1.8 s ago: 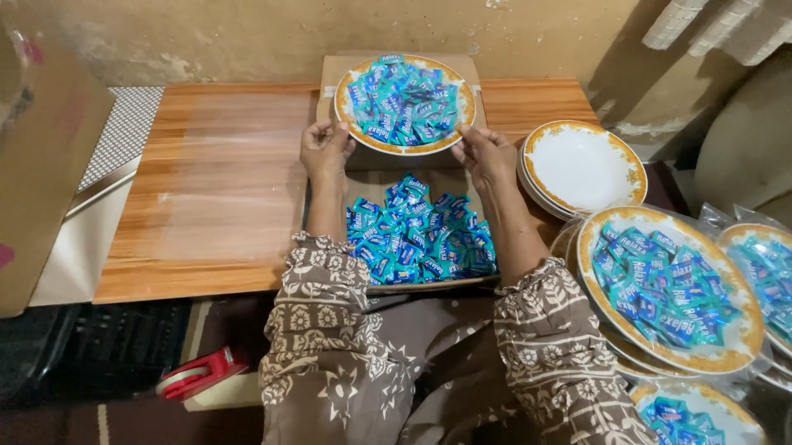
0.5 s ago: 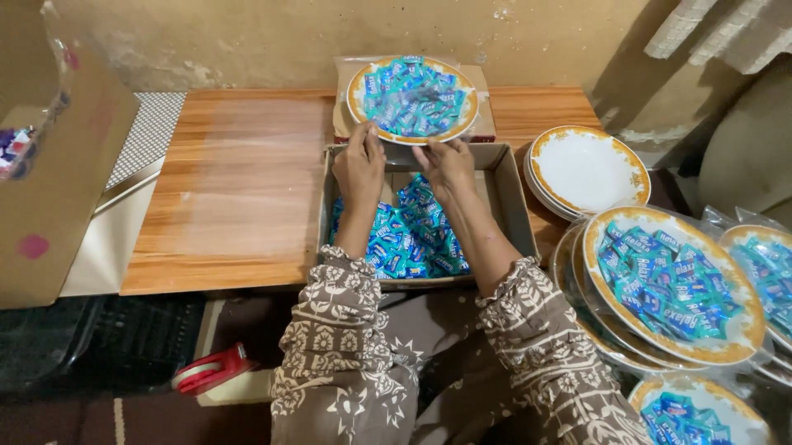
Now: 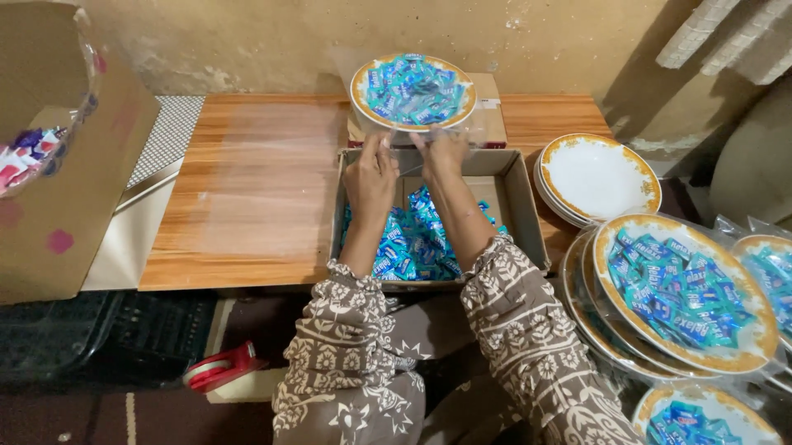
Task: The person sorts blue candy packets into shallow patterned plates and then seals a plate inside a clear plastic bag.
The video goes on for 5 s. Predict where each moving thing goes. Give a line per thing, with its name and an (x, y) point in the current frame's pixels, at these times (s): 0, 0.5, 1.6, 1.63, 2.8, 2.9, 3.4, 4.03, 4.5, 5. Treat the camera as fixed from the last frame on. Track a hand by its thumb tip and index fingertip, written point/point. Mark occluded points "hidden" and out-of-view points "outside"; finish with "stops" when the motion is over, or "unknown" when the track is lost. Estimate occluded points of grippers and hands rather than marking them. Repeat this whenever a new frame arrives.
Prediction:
gold-rimmed plate filled with blue candies: (412, 91) (417, 88) (420, 99) (420, 99) (420, 99) (420, 99) (423, 102) (440, 110) (451, 122) (440, 152)
clear plastic bag: (408, 106) (411, 128) (425, 152) (425, 152) (418, 140) (420, 135) (423, 139) (431, 117) (445, 125) (433, 145)
left hand: (384, 143)/(392, 140) (359, 176)/(371, 174) (352, 194)/(352, 189) (354, 195)/(354, 192) (357, 115)/(339, 102) (352, 107)/(335, 100) (372, 108)/(364, 107) (378, 125)/(367, 112) (360, 135)/(402, 147) (384, 135)/(336, 95)
right hand: (436, 122)/(461, 120) (434, 115)/(451, 113) (504, 189)/(500, 166) (506, 190)/(500, 169) (479, 125)/(495, 101) (476, 125)/(497, 102) (491, 115)/(485, 115) (541, 99)/(475, 94) (521, 143)/(505, 113) (508, 166)/(536, 98)

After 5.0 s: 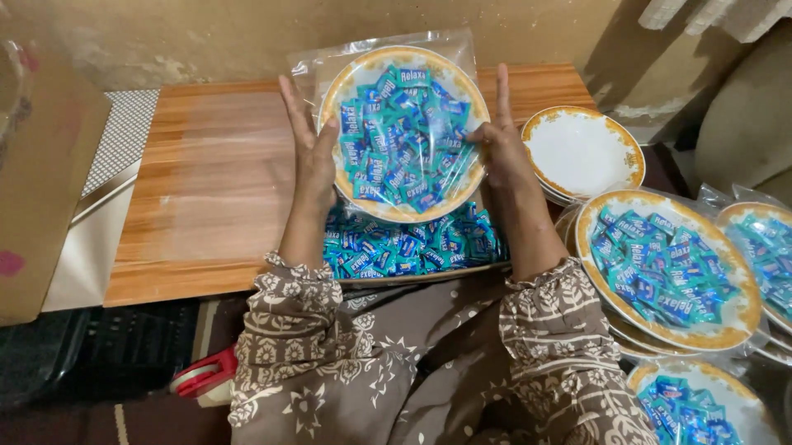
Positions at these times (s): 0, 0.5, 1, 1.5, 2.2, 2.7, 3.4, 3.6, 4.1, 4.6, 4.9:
gold-rimmed plate filled with blue candies: (403, 133) (414, 162) (436, 159) (573, 179) (744, 248) outside outside outside outside outside outside
clear plastic bag: (396, 126) (414, 158) (434, 157) (577, 180) (756, 252) outside outside outside outside outside outside
left hand: (340, 121)/(285, 80) (340, 149)/(346, 125) (355, 135)/(360, 136) (481, 136)/(492, 139) (664, 183)/(660, 179) outside outside outside (764, 190)/(759, 184) (784, 192)/(764, 180) (768, 198)/(759, 182)
right hand: (477, 142)/(501, 67) (480, 140)/(460, 107) (509, 125)/(499, 127) (671, 154)/(668, 109) outside outside outside outside outside stops

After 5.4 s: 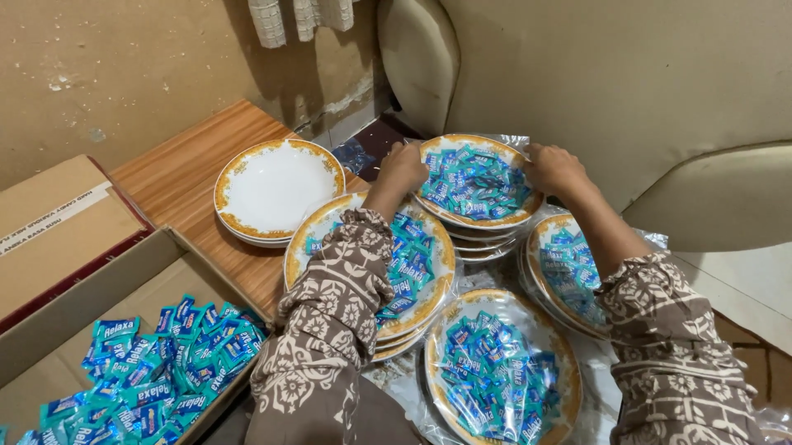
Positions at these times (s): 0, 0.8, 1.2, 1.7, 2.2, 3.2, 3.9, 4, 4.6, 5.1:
gold-rimmed plate filled with blue candies: (476, 180) (458, 192) stops
clear plastic bag: (478, 178) (458, 190) stops
white plate with gold rim: (280, 189) (280, 189) (265, 196) (252, 196) (245, 182) outside hidden hidden hidden hidden
left hand: (424, 168)/(419, 153) (298, 155)/(285, 133) (223, 214)/(213, 201) (215, 210)/(200, 201) (212, 187)/(192, 175) outside outside outside outside outside
right hand: (527, 165)/(525, 152) (401, 140)/(407, 123) (308, 186)/(305, 174) (312, 180)/(309, 164) (313, 161)/(322, 142) outside outside outside outside outside

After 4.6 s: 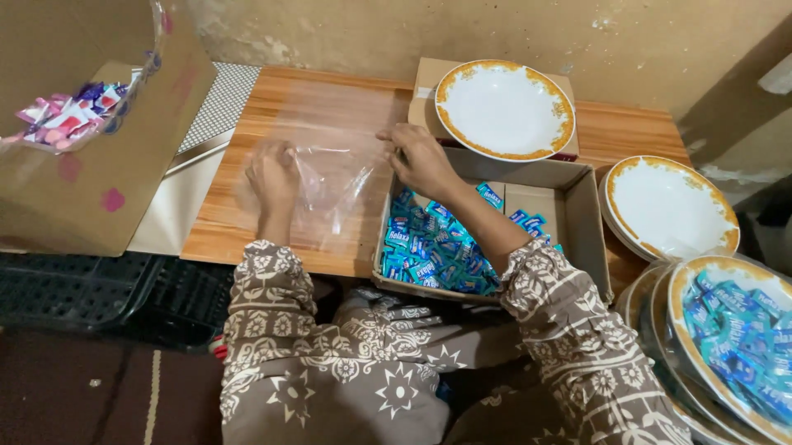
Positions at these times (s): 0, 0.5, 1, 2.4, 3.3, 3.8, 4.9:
white plate with gold rim: (505, 110) (505, 110) (505, 110) (505, 110) (505, 110) (505, 110) (592, 238)
clear plastic bag: (319, 188) (323, 102) (503, 94) (505, 117) (510, 116) (499, 109) (488, 106)
left hand: (289, 152)/(294, 152) (298, 44)/(297, 43) (407, 144)/(376, 64) (446, 149)/(444, 141) (439, 132)/(441, 128) (428, 131)/(421, 125) (429, 140)/(417, 110)
right hand: (387, 157)/(387, 148) (413, 118)/(392, 85) (600, 32)/outside (571, 151)/(576, 147) (584, 146)/(591, 143) (581, 145)/(561, 147) (604, 174)/(591, 135)

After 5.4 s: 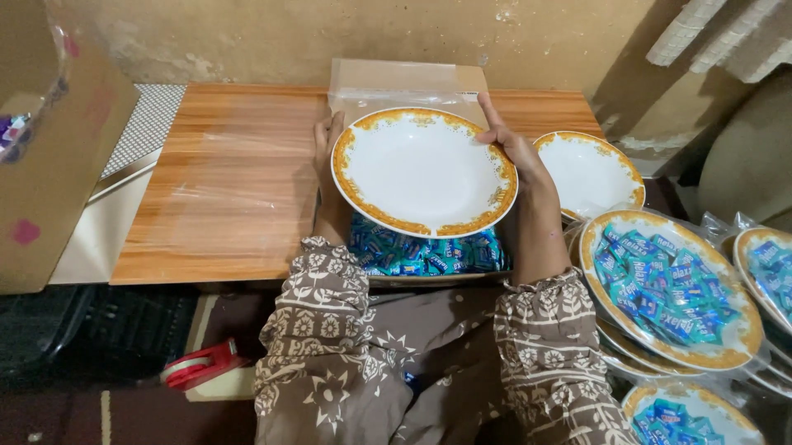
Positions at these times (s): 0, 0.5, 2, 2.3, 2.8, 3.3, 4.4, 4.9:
white plate with gold rim: (424, 172) (424, 155) (419, 107) (417, 99) (415, 106) (410, 120) (404, 106) (416, 90)
clear plastic bag: (398, 94) (398, 90) (408, 56) (408, 56) (408, 56) (409, 59) (397, 50) (409, 50)
left hand: (364, 143)/(346, 109) (373, 136)/(355, 112) (362, 120)/(348, 104) (379, 125)/(353, 106) (388, 133)/(347, 118) (379, 161)/(343, 126) (374, 143)/(345, 115) (379, 122)/(347, 97)
right hand: (488, 134)/(490, 98) (489, 135)/(479, 111) (467, 130)/(477, 124) (459, 124)/(473, 119) (444, 122)/(435, 106) (470, 70)/(469, 68) (480, 64)/(485, 63) (485, 112)/(491, 96)

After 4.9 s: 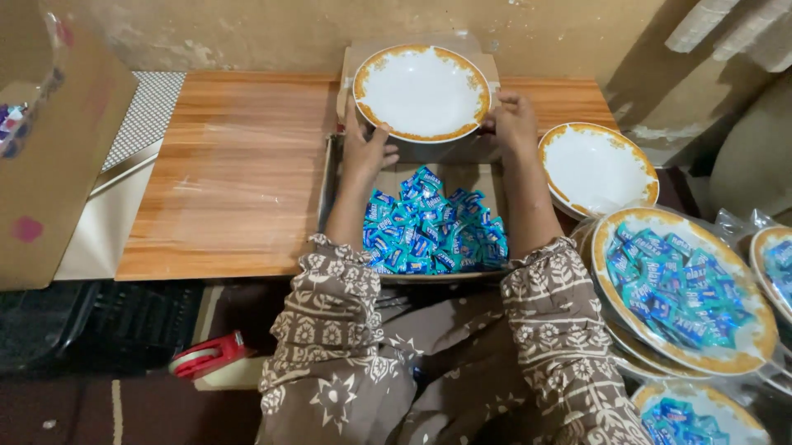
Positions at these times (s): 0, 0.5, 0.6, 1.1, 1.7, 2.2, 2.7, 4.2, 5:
blue candy packet: hidden hidden hidden hidden (458, 172) (450, 118) (425, 103) stops
blue candy packet: hidden hidden hidden hidden hidden hidden (378, 174) (406, 130) (406, 130)
blue candy packet: hidden hidden hidden hidden hidden hidden (457, 169) (431, 120) (431, 120)
left hand: (382, 126)/(347, 98) (370, 274)/(370, 225) (376, 278)/(376, 223) (401, 215)/(390, 183) (367, 180)/(373, 185) (390, 129)/(395, 122) (369, 184)/(378, 167) (364, 154)/(375, 150) (366, 188)/(370, 185)
right hand: (495, 112)/(502, 94) (474, 268)/(471, 220) (469, 284)/(465, 222) (431, 215)/(439, 177) (456, 185)/(455, 173) (452, 126)/(446, 102) (459, 175)/(456, 170) (473, 151)/(462, 144) (455, 195)/(453, 180)

